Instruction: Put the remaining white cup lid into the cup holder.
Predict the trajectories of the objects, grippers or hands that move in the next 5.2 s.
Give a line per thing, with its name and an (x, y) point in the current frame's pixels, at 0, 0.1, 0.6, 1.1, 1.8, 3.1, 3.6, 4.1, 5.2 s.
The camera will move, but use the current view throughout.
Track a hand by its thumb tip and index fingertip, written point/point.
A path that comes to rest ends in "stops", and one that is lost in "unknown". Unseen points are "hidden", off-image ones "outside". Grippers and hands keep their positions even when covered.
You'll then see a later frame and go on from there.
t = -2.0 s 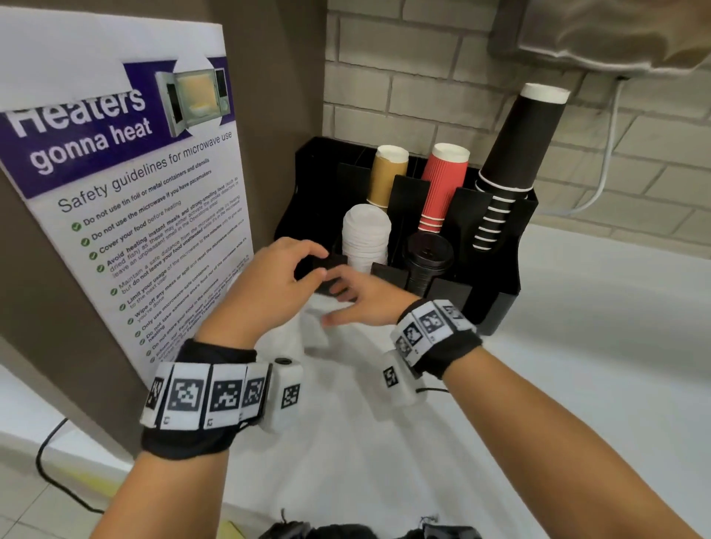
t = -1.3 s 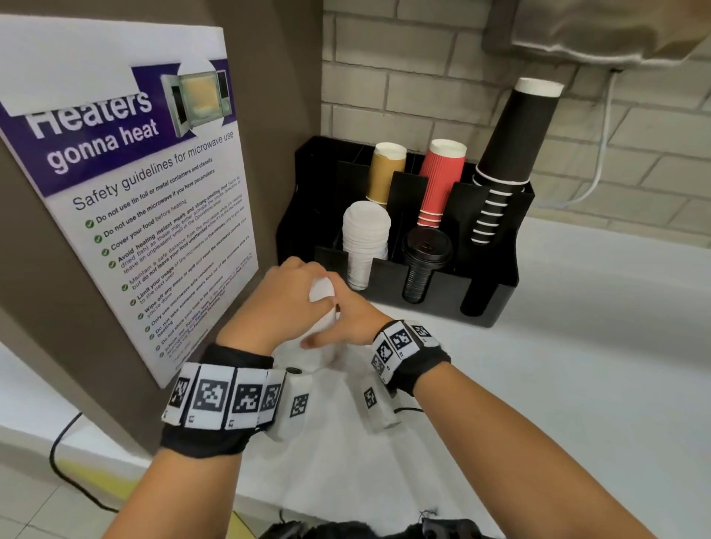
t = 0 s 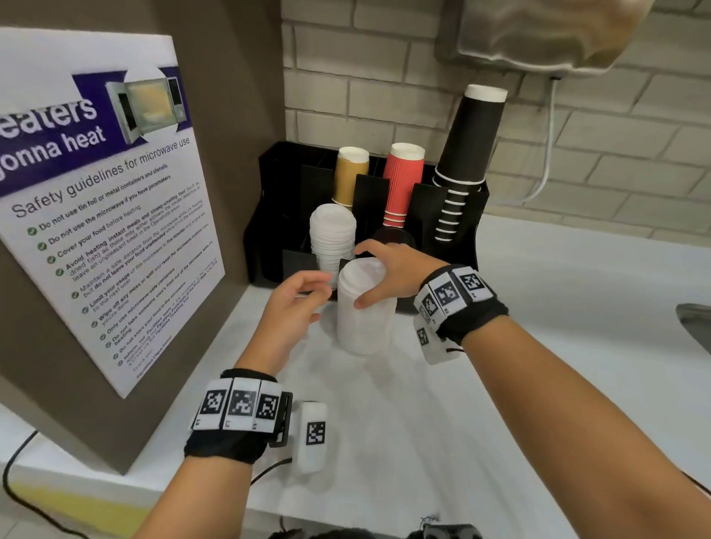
small bunch of white lids: hidden hidden (350, 250) (345, 257) (441, 216) (438, 287) stops
small bunch of white lids: hidden hidden hidden hidden hidden hidden hidden (345, 254) (445, 226)
left hand: (325, 287)/(333, 275) (323, 288)/(331, 275) (352, 287)/(324, 239) (362, 296)/(335, 228) (307, 269)/(302, 244) (303, 280)/(303, 261) (316, 288)/(317, 272) (369, 297)/(335, 243) (325, 281)/(319, 258)
right hand: (355, 304)/(355, 251) (353, 306)/(353, 254) (342, 275)/(344, 219) (345, 284)/(334, 230) (426, 235)/(450, 191) (400, 251)/(402, 239) (349, 308)/(368, 269) (340, 281)/(348, 234) (434, 242)/(448, 203)

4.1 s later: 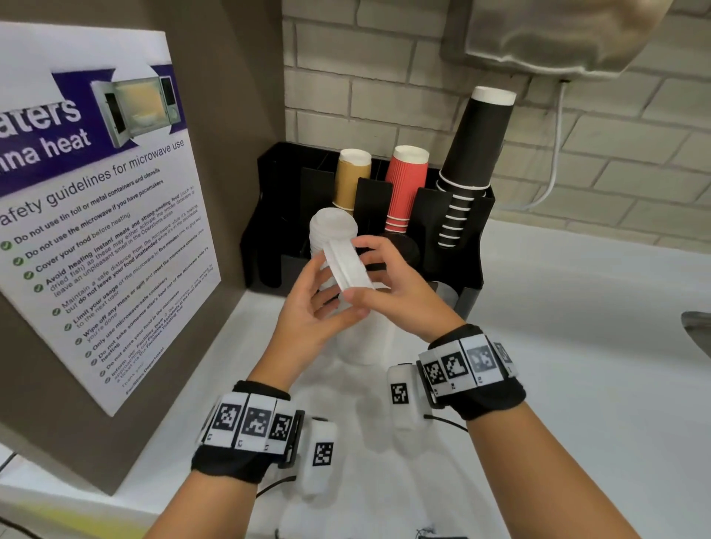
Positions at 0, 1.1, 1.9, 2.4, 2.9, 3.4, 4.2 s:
small bunch of white lids: (348, 268) (451, 235) (438, 304) (444, 291) stops
small bunch of white lids: hidden hidden hidden hidden hidden (345, 271) (453, 245)
left hand: (371, 309)/(336, 251) (325, 291)/(319, 267) (318, 292)/(318, 272) (316, 287)/(315, 268) (315, 293)/(315, 273) (361, 314)/(332, 252) (313, 289)/(307, 263)
right hand: (341, 293)/(350, 242) (438, 249)/(453, 209) (437, 312)/(432, 277) (361, 296)/(370, 262) (344, 322)/(359, 275) (334, 292)/(333, 245) (441, 267)/(449, 223)

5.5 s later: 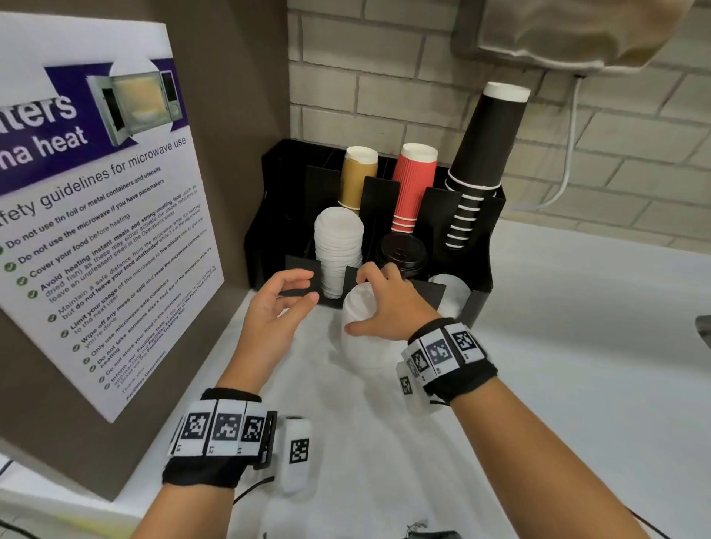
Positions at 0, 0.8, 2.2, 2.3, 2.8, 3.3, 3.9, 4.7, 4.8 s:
small bunch of white lids: hidden (358, 282) (445, 286) stops
small bunch of white lids: hidden hidden hidden hidden hidden hidden (361, 283) (411, 269) (458, 233)
left hand: (315, 294)/(313, 273) (375, 329)/(349, 256) (326, 293)/(325, 270) (325, 291)/(324, 270) (326, 293)/(326, 273) (320, 297)/(320, 277) (377, 329)/(352, 258) (377, 323)/(353, 255) (362, 306)/(341, 257)
right hand: (344, 333)/(359, 287) (350, 305)/(351, 261) (446, 307)/(440, 265) (443, 311)/(438, 269) (416, 268)/(407, 245) (353, 342)/(349, 286) (351, 299)/(355, 257) (400, 281)/(412, 231) (437, 241)/(462, 202)

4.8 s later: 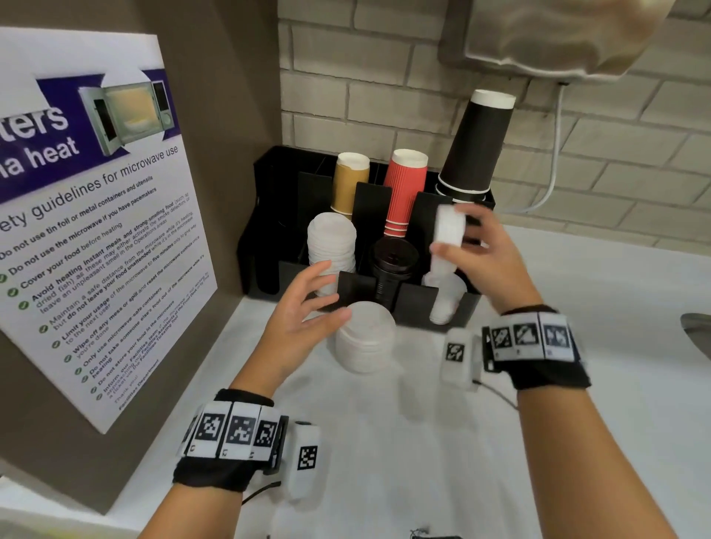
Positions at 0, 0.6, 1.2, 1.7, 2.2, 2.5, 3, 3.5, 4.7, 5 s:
small bunch of white lids: (448, 238) (443, 272) (445, 286) (445, 286) (445, 286) (445, 286) (445, 286) (445, 286) hidden hidden
small bunch of white lids: hidden hidden hidden hidden hidden hidden (365, 302) (389, 315) (442, 276) (446, 277)
left hand: (355, 311)/(334, 262) (331, 310)/(327, 279) (330, 311)/(326, 280) (324, 308)/(321, 282) (314, 311)/(314, 289) (316, 310)/(315, 287) (385, 342)/(348, 269) (396, 358)/(374, 278) (330, 314)/(328, 289) (329, 313)/(328, 290)
right hand: (428, 245)/(452, 207) (438, 282)/(436, 254) (446, 267)/(446, 264) (420, 254)/(412, 244) (348, 355)/(342, 301) (348, 350)/(343, 302) (350, 317)/(353, 266) (377, 335)/(382, 278) (439, 301)/(434, 255) (442, 282)/(433, 236)

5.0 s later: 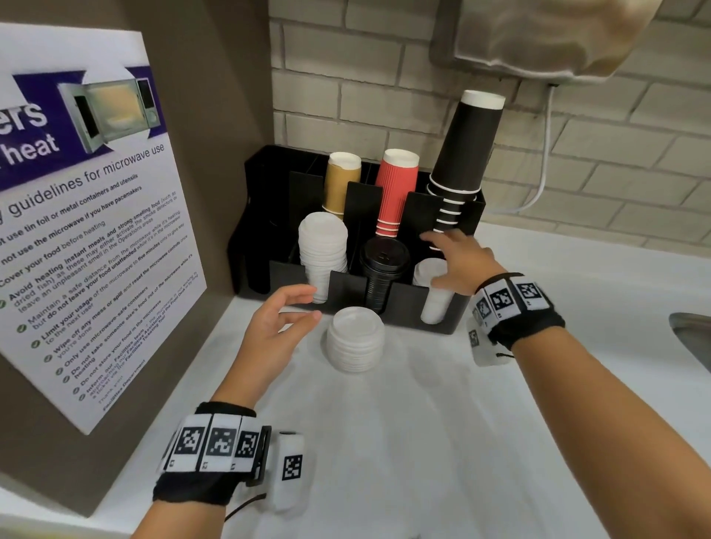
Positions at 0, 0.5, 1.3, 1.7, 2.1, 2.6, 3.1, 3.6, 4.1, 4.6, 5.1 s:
small bunch of white lids: hidden hidden (332, 304) (342, 308) (382, 261) (431, 264) (430, 267) (428, 272) stops
left hand: (318, 313)/(317, 289) (313, 312)/(312, 289) (363, 345)/(339, 272) (370, 353)/(347, 273) (352, 323)/(328, 269) (307, 310)/(305, 287) (310, 309)/(310, 286) (311, 309)/(308, 287) (306, 309)/(304, 287) (347, 336)/(321, 278) (368, 349)/(341, 269)
right hand: (433, 282)/(424, 235) (339, 362)/(335, 304) (335, 324)/(337, 271) (347, 329)/(347, 277) (380, 276)/(396, 231) (430, 281)/(427, 240) (425, 266)/(430, 241) (414, 275)/(410, 259) (338, 365)/(339, 310) (329, 325)/(333, 275) (339, 329)/(341, 278)

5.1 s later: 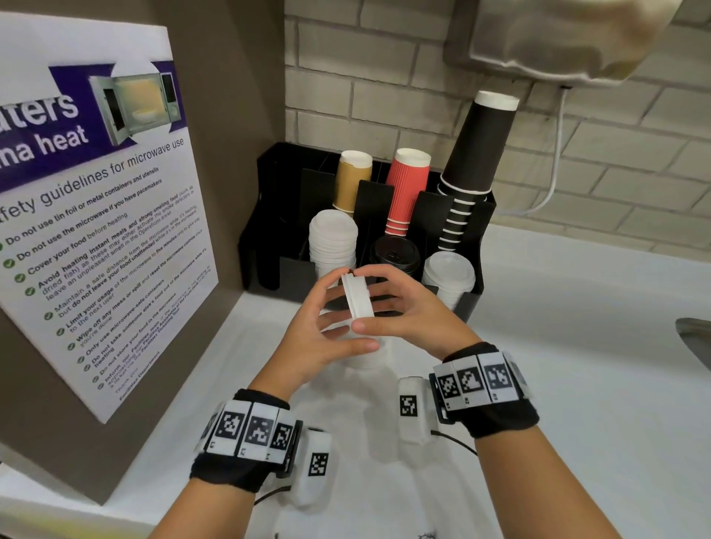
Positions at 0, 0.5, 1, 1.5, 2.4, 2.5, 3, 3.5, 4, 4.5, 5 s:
stack of white cup lids: (364, 358) (364, 358) (364, 358) (364, 358) (364, 358) (364, 358) (364, 358) (364, 358) (364, 358) (354, 342) (349, 313)
small bunch of white lids: (358, 301) (463, 245) (443, 265) (449, 266) (449, 266) (449, 266) hidden hidden hidden hidden hidden
small bunch of white lids: hidden hidden hidden hidden (348, 298) (349, 298) (430, 247) (446, 256) (442, 264) (451, 263) (451, 263)
left hand: (381, 346)/(354, 267) (314, 300)/(303, 272) (314, 302)/(310, 279) (317, 301)/(314, 280) (370, 338)/(343, 268) (373, 342)/(345, 268) (341, 315)/(328, 273) (322, 312)/(318, 287) (320, 307)/(316, 284) (324, 305)/(322, 282) (354, 337)/(333, 277)
right hand: (352, 325)/(354, 275) (448, 258)/(459, 224) (435, 273)/(441, 244) (356, 349)/(354, 310) (344, 319)/(339, 272) (347, 319)/(342, 273) (415, 253)/(434, 216) (432, 266)/(441, 233) (438, 279)/(443, 248) (345, 363)/(348, 316) (341, 329)/(341, 287)

